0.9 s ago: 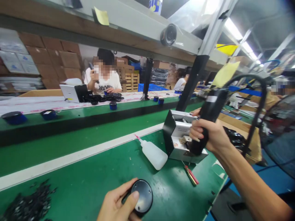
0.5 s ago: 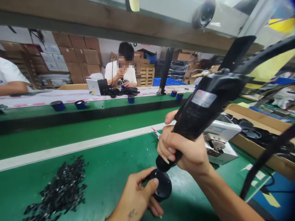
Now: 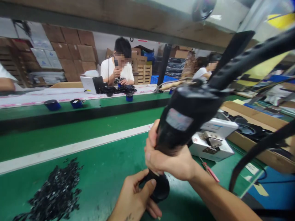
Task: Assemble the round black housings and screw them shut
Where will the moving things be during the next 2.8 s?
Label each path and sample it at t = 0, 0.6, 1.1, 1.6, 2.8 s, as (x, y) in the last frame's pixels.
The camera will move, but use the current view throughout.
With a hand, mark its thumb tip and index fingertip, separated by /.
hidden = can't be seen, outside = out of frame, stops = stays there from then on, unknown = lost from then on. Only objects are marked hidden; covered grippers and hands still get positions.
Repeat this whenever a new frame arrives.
black electric screwdriver: (177, 126) (249, 102) (228, 136) (208, 148) hidden
round black housing with lid: (157, 187) (155, 182) (155, 188) (146, 186) (155, 190)
left hand: (158, 178)/(158, 175) (161, 177)/(148, 170) (161, 181)/(156, 171) (159, 177)/(162, 174) (159, 205)/(166, 206)
right hand: (140, 161)/(150, 147) (225, 108)/(234, 100) (166, 160)/(178, 145) (145, 191)/(150, 162) unknown

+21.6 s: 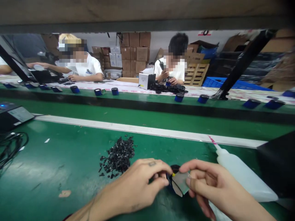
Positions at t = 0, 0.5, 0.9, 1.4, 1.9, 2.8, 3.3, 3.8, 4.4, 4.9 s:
round black housing with battery: (174, 179) (179, 183) (176, 177) (178, 177) (178, 177) (178, 177) (178, 177) (182, 184) (184, 183) (184, 182)
round green and silver circuit board: (181, 183) (182, 174) (183, 183) (183, 179) (183, 178) (183, 179) (182, 182) (188, 168) (186, 164) (190, 184)
left hand: (166, 177)/(172, 176) (172, 180)/(175, 184) (169, 179)/(172, 181) (173, 169)/(172, 167) (171, 171)/(171, 171) (169, 171)/(169, 181) (172, 174)/(169, 182) (173, 169)/(177, 172) (177, 173)/(183, 174) (178, 174)/(182, 168)
right hand: (180, 177)/(178, 173) (180, 172)/(181, 178) (187, 177)/(178, 164) (186, 177)/(182, 172) (186, 176)/(179, 169) (183, 176)/(181, 170) (190, 190)/(181, 181) (192, 174)/(186, 166) (192, 169)/(186, 166) (194, 192)/(184, 179)

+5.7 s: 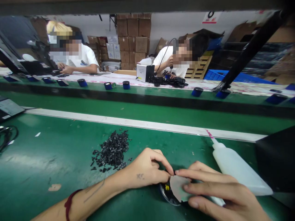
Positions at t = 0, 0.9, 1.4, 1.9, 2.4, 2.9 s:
round black housing with battery: (171, 189) (170, 186) (171, 187) (170, 187) (170, 183) (173, 185)
round green and silver circuit board: (181, 188) (176, 187) (174, 187) (172, 186) (173, 185) (174, 184)
left hand: (171, 179)/(174, 174) (168, 178)/(182, 170) (167, 176)/(182, 171) (166, 175)/(183, 171) (174, 185)/(178, 166) (171, 178)/(175, 179)

